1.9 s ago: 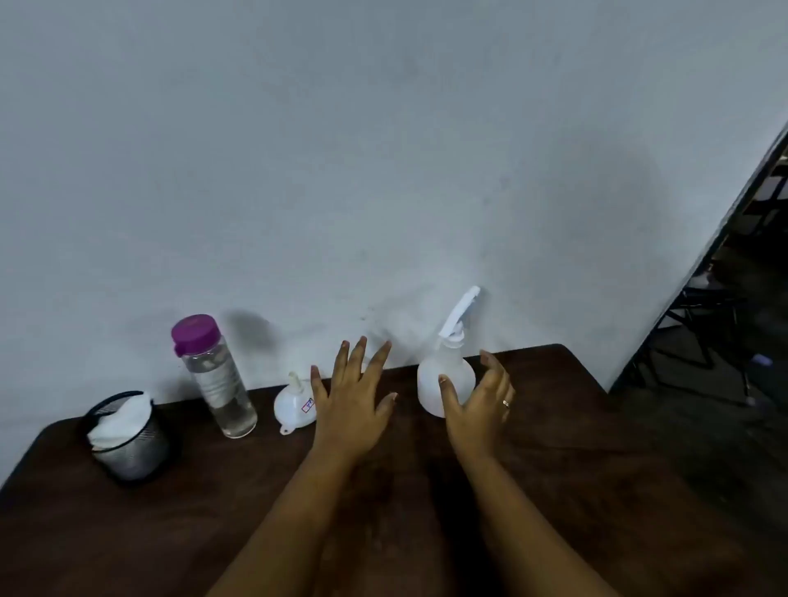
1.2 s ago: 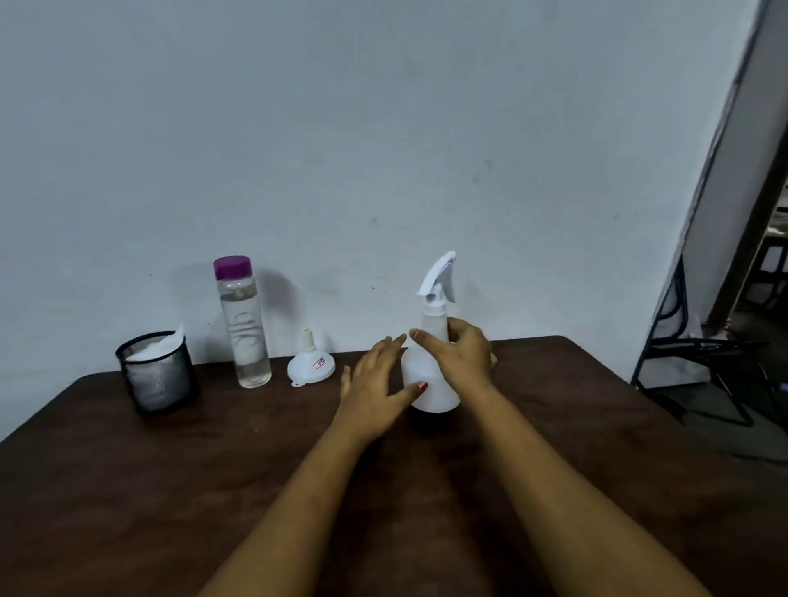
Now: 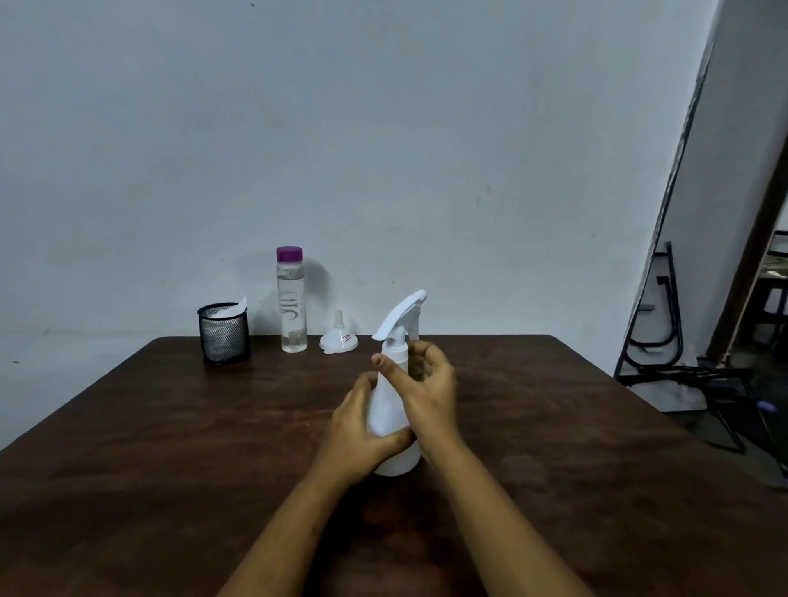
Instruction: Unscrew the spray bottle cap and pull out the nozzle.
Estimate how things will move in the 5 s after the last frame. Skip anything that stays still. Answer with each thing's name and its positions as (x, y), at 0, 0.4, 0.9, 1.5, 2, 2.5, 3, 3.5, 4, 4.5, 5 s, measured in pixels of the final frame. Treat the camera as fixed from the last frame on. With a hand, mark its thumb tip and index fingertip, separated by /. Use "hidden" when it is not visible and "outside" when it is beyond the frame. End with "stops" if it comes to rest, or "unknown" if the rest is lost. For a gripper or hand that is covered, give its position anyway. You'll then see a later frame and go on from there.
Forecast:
white spray nozzle with tube: (400, 319) (396, 317) (392, 317) (394, 318) (398, 319) (400, 318) (399, 317) (394, 313) (400, 316) (400, 295) (451, 149)
left hand: (419, 427)/(394, 376) (417, 424)/(391, 385) (419, 424)/(392, 385) (418, 425)/(392, 387) (420, 427)/(393, 384) (422, 428)/(393, 388) (419, 428)/(392, 388) (421, 426)/(387, 383) (422, 428)/(383, 389) (420, 419)/(382, 387) (421, 415)/(383, 381)
right hand: (373, 357)/(394, 348) (382, 350)/(383, 350) (382, 348)/(391, 348) (383, 347)/(395, 338) (377, 348)/(401, 343) (383, 346)/(403, 344) (384, 345)/(399, 344) (385, 344)/(395, 339) (389, 342)/(407, 330) (385, 320)/(395, 313) (422, 186)/(439, 172)

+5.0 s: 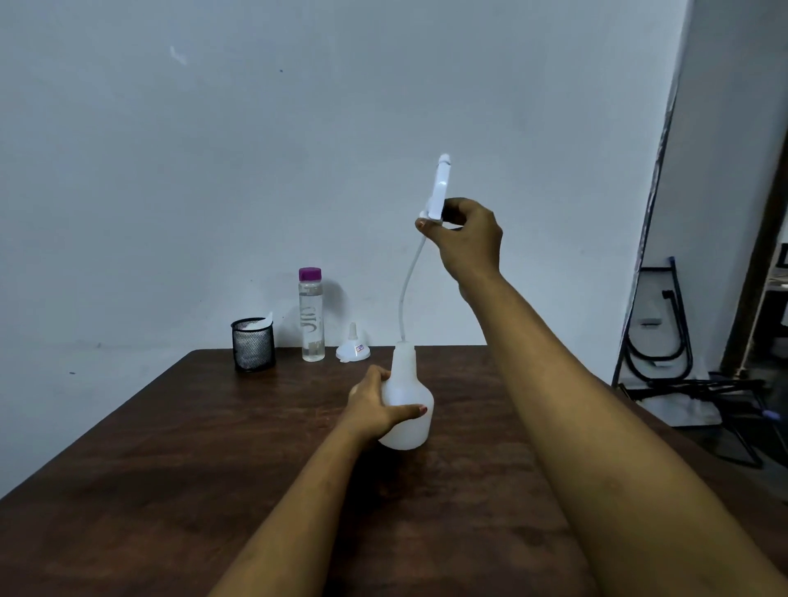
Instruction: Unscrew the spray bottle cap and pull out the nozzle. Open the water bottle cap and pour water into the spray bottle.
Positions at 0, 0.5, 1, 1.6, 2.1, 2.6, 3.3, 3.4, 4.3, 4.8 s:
white spray nozzle with tube: (438, 192) (500, 173) (558, 203) (460, 397) (465, 432) (473, 432) stops
clear water bottle: (311, 320) (311, 320) (311, 320) (311, 320) (311, 320) (311, 320) (311, 320) (311, 320) (309, 324) (268, 386)
purple bottle cap: (310, 273) (310, 273) (310, 273) (310, 273) (310, 273) (310, 273) (310, 273) (310, 273) (305, 277) (252, 307)
left hand: (424, 405)/(392, 379) (423, 405)/(390, 378) (422, 406)/(391, 378) (418, 401)/(391, 372) (417, 396)/(390, 368) (415, 396)/(382, 360) (265, 363)/(263, 354) (261, 359)/(262, 351) (267, 340)/(269, 331) (253, 311)/(254, 292)
right hand: (418, 219)/(431, 208) (470, 190)/(487, 183) (525, 218)/(541, 206) (494, 406)/(457, 387) (485, 432)/(461, 427) (519, 410)/(476, 399) (309, 368)/(295, 354) (308, 362)/(301, 345) (296, 327)/(314, 316) (251, 398)/(260, 366)

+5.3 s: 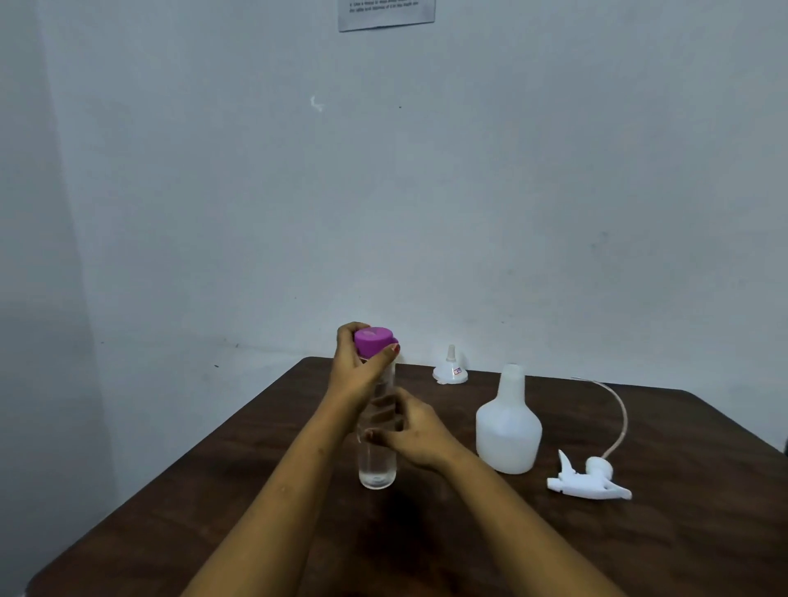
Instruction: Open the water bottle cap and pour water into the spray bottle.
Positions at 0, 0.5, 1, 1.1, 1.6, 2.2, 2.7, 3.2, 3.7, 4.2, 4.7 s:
clear water bottle: (377, 422) (379, 422) (381, 424) (382, 421) (384, 418) (384, 417) (386, 413) (560, 409) (659, 448) stops
purple bottle cap: (374, 341) (379, 341) (380, 340) (379, 339) (387, 337) (385, 332) (385, 334) (571, 305) (623, 353) (671, 317) (740, 420)
left hand: (393, 345)/(373, 327) (409, 351)/(362, 335) (403, 354)/(354, 328) (404, 352)/(379, 330) (399, 340)/(386, 318) (414, 329)/(375, 308) (402, 334)/(380, 310) (623, 307)/(560, 287) (656, 339)/(611, 339) (673, 308)/(670, 287) (622, 323)/(621, 328)
right hand: (364, 434)/(373, 398) (365, 429)/(376, 399) (367, 428)/(378, 394) (367, 427)/(378, 395) (363, 426)/(378, 396) (366, 427)/(383, 398) (364, 423)/(388, 397) (533, 423)/(559, 399) (624, 467)/(660, 446) (689, 360)/(731, 313) (697, 415)/(722, 415)

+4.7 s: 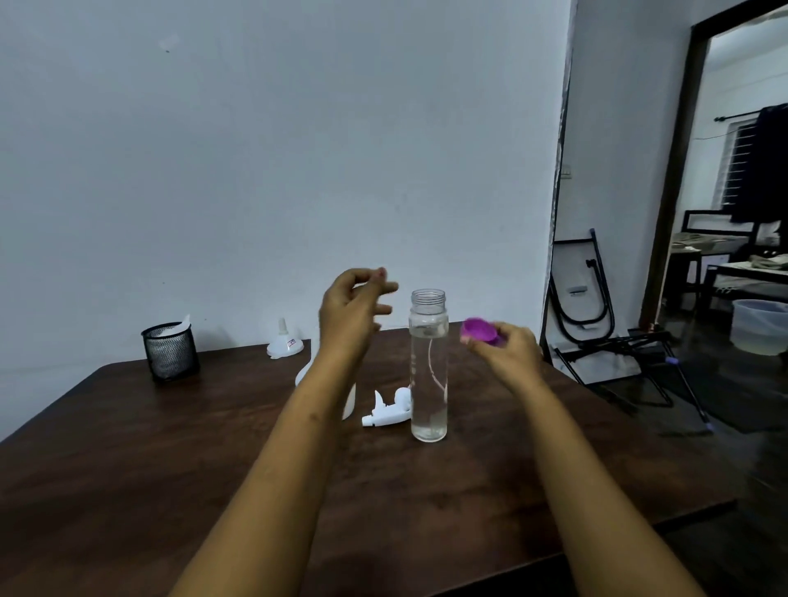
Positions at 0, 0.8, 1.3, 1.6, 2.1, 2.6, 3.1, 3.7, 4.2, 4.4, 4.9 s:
translucent white spray bottle: (308, 374) (308, 374) (308, 374) (308, 374) (308, 374) (308, 374) (327, 370) (285, 395) (293, 398) stops
purple bottle cap: (480, 331) (472, 395) stops
white plastic funnel: (284, 343) (284, 343) (284, 343) (284, 343) (280, 336) (231, 287) (325, 294) (277, 318) (283, 319) stops
left hand: (380, 268)/(384, 272) (307, 368)/(311, 366) (203, 362)/(208, 360) (214, 352)/(214, 347) (218, 365)/(219, 361) (273, 369)/(265, 351) (341, 353)/(329, 339) (297, 377)/(297, 360) (306, 375)/(299, 367) (302, 372)/(292, 355) (293, 345)/(276, 331)
right hand: (450, 334)/(474, 330) (487, 365)/(505, 344) (236, 366)/(234, 358) (250, 356)/(262, 339) (259, 346)/(271, 331) (240, 255)/(242, 292) (349, 278)/(326, 304) (296, 280)/(277, 336) (338, 309)/(331, 316) (386, 315)/(397, 305) (398, 337)/(438, 321)

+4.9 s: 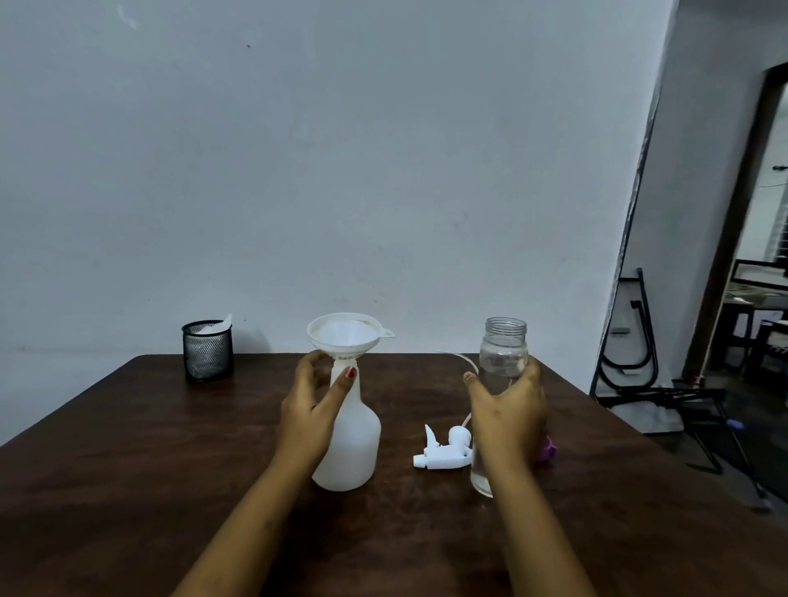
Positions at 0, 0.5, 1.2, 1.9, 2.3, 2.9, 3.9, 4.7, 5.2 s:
clear water bottle: (499, 404) (442, 326) (420, 311) (412, 309) (414, 307) (415, 305) stops
left hand: (352, 366)/(331, 347) (355, 357)/(357, 355) (348, 358)/(355, 362) (344, 358)/(351, 361) (342, 361)/(349, 372) stops
right hand: (469, 370)/(515, 357) (419, 320)/(438, 285) (405, 312)/(396, 280) (399, 314)/(385, 280) (405, 314)/(383, 282) (407, 314)/(380, 280) stops

